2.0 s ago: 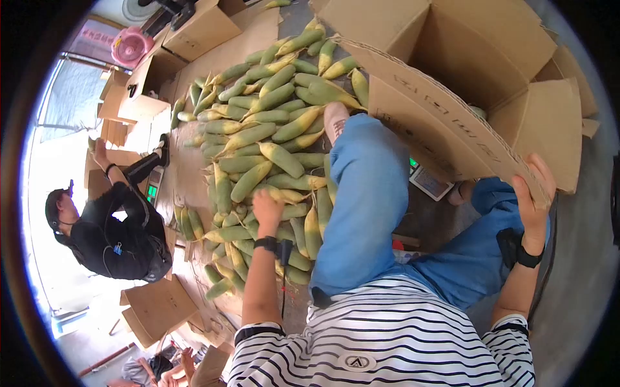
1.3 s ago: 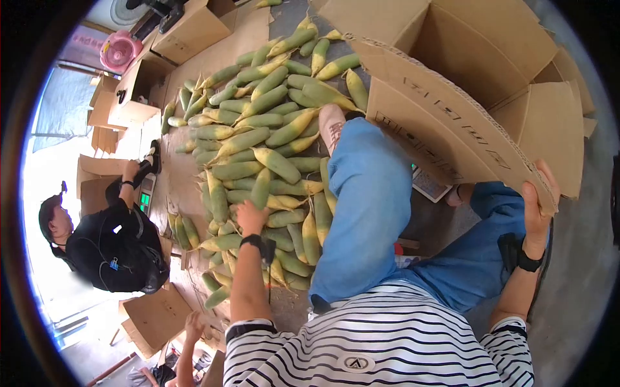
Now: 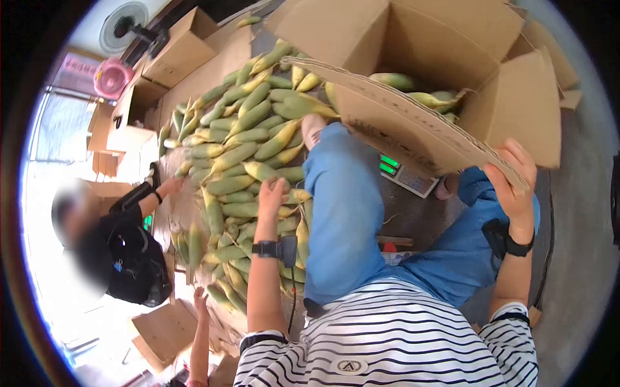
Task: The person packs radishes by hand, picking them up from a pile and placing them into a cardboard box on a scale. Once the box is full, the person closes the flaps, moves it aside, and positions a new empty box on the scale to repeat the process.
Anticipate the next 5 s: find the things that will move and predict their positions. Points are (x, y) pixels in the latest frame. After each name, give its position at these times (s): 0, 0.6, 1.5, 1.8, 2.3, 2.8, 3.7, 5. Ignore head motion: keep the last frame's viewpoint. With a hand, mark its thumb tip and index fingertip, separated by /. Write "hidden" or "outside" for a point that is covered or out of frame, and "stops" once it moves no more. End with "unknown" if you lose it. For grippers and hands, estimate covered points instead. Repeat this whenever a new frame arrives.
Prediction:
open cardboard box: (426, 82) (427, 88) (433, 90) (442, 93) (437, 91) (446, 82) stops
cardboard box with folded flap: hidden hidden hidden hidden hidden hidden (540, 377) (448, 386)
green radish: (262, 173) (266, 175) (262, 117) (413, 33) (467, 93) hidden hidden hidden
left hand: (282, 178)/(277, 177) (283, 178)/(275, 188) (247, 163)/(249, 143) (277, 32)/(255, 7) (339, 180)/(321, 143) (317, 182)/(298, 149) (337, 183)/(328, 156) (340, 178)/(329, 150)
right hand: (481, 166)/(489, 155) (488, 162)/(494, 152) (481, 168)/(490, 155) (484, 165)/(493, 155) (483, 168)/(494, 159) (535, 157)/(540, 140) (501, 373)/(490, 367) (456, 335)/(456, 335)

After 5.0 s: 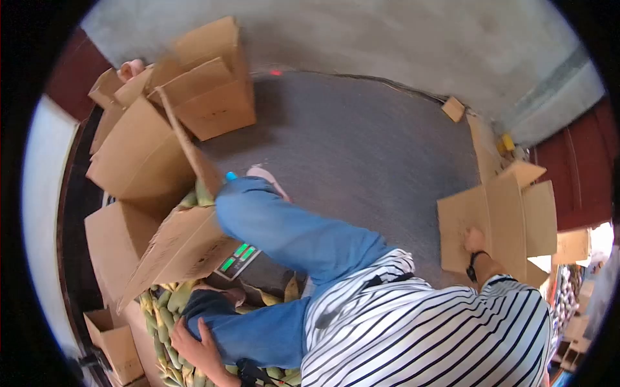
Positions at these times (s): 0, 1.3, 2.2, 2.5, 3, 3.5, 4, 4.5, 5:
open cardboard box: (155, 198) (152, 206) (174, 168) (311, 121) (483, 148) (458, 114) stops
open cardboard box: (208, 87) (208, 87) (208, 87) (208, 87) (208, 87) (208, 87) (208, 87) (170, 102) (244, 119)
left hand: (198, 322)/(181, 320) (128, 290)/(130, 294) (126, 251)/(126, 252) (250, 167)/(243, 173) (332, 165)/(320, 167) (198, 308)/(181, 308) (197, 314)/(179, 313) (191, 312)/(174, 308) (191, 311)/(178, 309)
right hand: (435, 216)/(436, 213) (205, 111)/(218, 119) (231, 100)/(247, 105) (406, 96)/(413, 109) (488, 97)/(493, 109) (298, 101)/(302, 100) (211, 70)/(206, 57) (231, 77)/(235, 71) (319, 99)/(324, 89)

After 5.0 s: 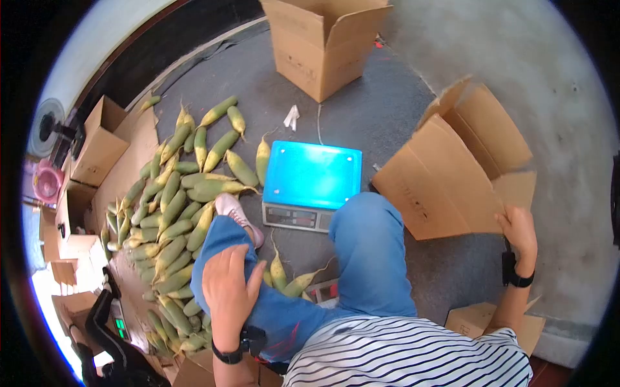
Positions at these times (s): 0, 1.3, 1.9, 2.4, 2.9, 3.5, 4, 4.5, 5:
open cardboard box: (455, 169) (280, 227) (246, 263) (239, 256) (259, 225) (351, 200) (416, 177) (425, 167) (337, 236)
green radish: hidden hidden (159, 336) (159, 336) (167, 306) (129, 296) (342, 179) (361, 189) (361, 189)
left hand: (260, 265)/(245, 250) (258, 270)/(242, 262) (267, 265)/(249, 259) (170, 274)/(159, 268) (179, 317)/(182, 323) (119, 330)/(133, 322) (265, 183)/(280, 223) (325, 243)/(315, 214) (175, 279)/(170, 273)
right hand: (498, 219)/(506, 216) (338, 206)/(350, 205) (321, 246)/(334, 241) (376, 278)/(369, 253) (384, 275)/(374, 258) (383, 281)/(378, 269) (388, 277)/(387, 266) (387, 280)/(385, 268) (381, 278)/(372, 267)

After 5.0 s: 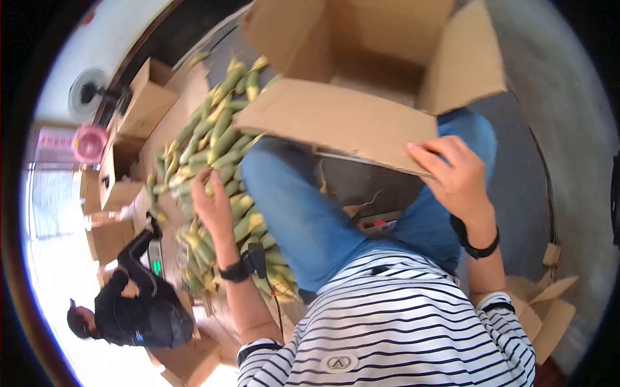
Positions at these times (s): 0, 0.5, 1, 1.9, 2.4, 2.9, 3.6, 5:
open cardboard box: (373, 82) (344, 92) (344, 85) (374, 64) (418, 51) (390, 49) (386, 46) (354, 80)
open cardboard box: hidden hidden hidden (550, 218) (550, 218) (557, 218) (544, 105) (516, 57)
green radish: hidden (244, 226) (262, 209) (163, 160) (395, 90) (395, 90) (395, 90) hidden
left hand: (214, 175)/(211, 171) (257, 240)/(250, 241) (271, 218)/(269, 216) (121, 202)/(121, 208) (308, 107)/(293, 78) (290, 144)/(295, 121) (290, 145)/(296, 121) (259, 143)/(230, 130)
right hand: (423, 170)/(414, 148) (422, 166)/(406, 143) (422, 164)/(404, 140) (419, 170)/(410, 146) (429, 171)/(425, 149) (556, 203)/(577, 197) (550, 85)/(550, 85) (423, 130)/(417, 111)

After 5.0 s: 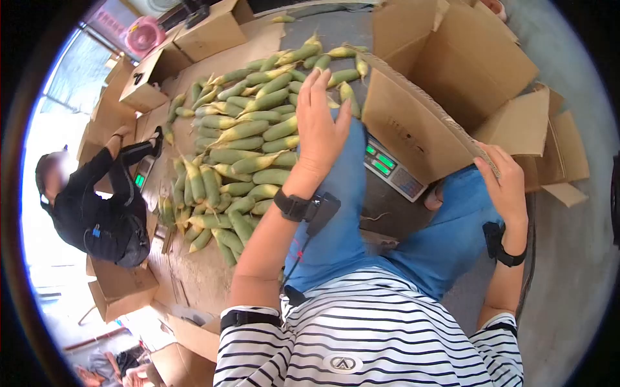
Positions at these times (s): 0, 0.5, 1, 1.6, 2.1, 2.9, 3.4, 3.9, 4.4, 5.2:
open cardboard box: (446, 97) (438, 98) (440, 93) (456, 97) (463, 96) (450, 93) (449, 94) (447, 91) (439, 92) (448, 96)
green radish: hidden (293, 195) (294, 191) (258, 136) (446, 62) (451, 107) stops
green radish: hidden hidden hidden hidden hidden hidden (278, 220) (278, 220) (272, 196) (271, 198)
left hand: (345, 99)/(329, 73) (295, 214)/(288, 212) (302, 205)/(290, 206) (265, 144)/(263, 138) (439, 59)/(424, 36) (391, 171)/(392, 139) (389, 172)/(392, 139) (342, 140)/(337, 127) (253, 207)/(249, 200) (264, 201)/(253, 203)
right hand: (479, 159)/(479, 144) (480, 156)/(480, 144) (481, 157)/(481, 145) (481, 167)/(481, 144) (478, 179)/(475, 152) (476, 168)/(477, 148) (466, 146)/(472, 136) (460, 149)/(465, 142) (466, 161)/(469, 144) (453, 177)/(457, 173)

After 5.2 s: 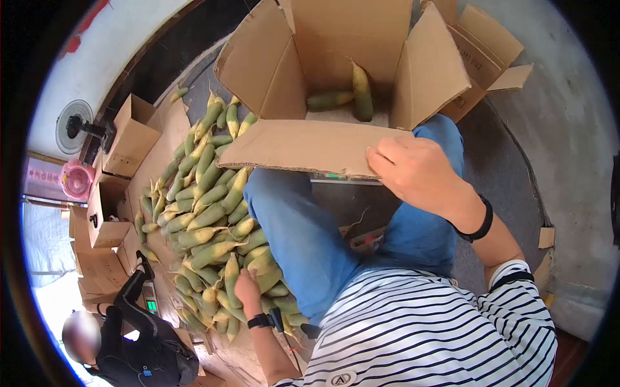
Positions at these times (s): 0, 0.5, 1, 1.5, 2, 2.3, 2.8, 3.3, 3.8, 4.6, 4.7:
open cardboard box: (334, 92) (349, 89) (330, 103) (333, 118) (348, 92) (348, 92) (348, 92) (336, 100) (340, 108) (334, 102) (338, 102)
green radish: (260, 264) (174, 130) (351, 111) (351, 111) (351, 111) (351, 111) (351, 111) hidden hidden hidden hidden
green radish: (232, 279) (232, 279) (232, 279) (232, 280) (243, 273) (250, 253) (184, 87) (339, 113) stops
green radish: hidden hidden hidden hidden hidden hidden hidden hidden (224, 287) (234, 304) (234, 304)
left hand: (255, 271)/(248, 277) (138, 209)/(132, 206) (258, 230)/(251, 231) (243, 300)/(232, 301) (254, 283)/(250, 289) (243, 270)/(252, 270) (202, 178)/(203, 169) (280, 246)/(269, 245) (227, 282)/(219, 284) (223, 310)/(226, 314) (218, 308)/(222, 312)
right hand: (383, 171)/(384, 166) (384, 177)/(378, 167) (391, 177)/(380, 161) (389, 185)/(376, 161) (512, 283)/(491, 273) (519, 326)/(503, 313) (554, 281)/(555, 264) (422, 152)/(416, 130) (422, 159)/(415, 143) stops

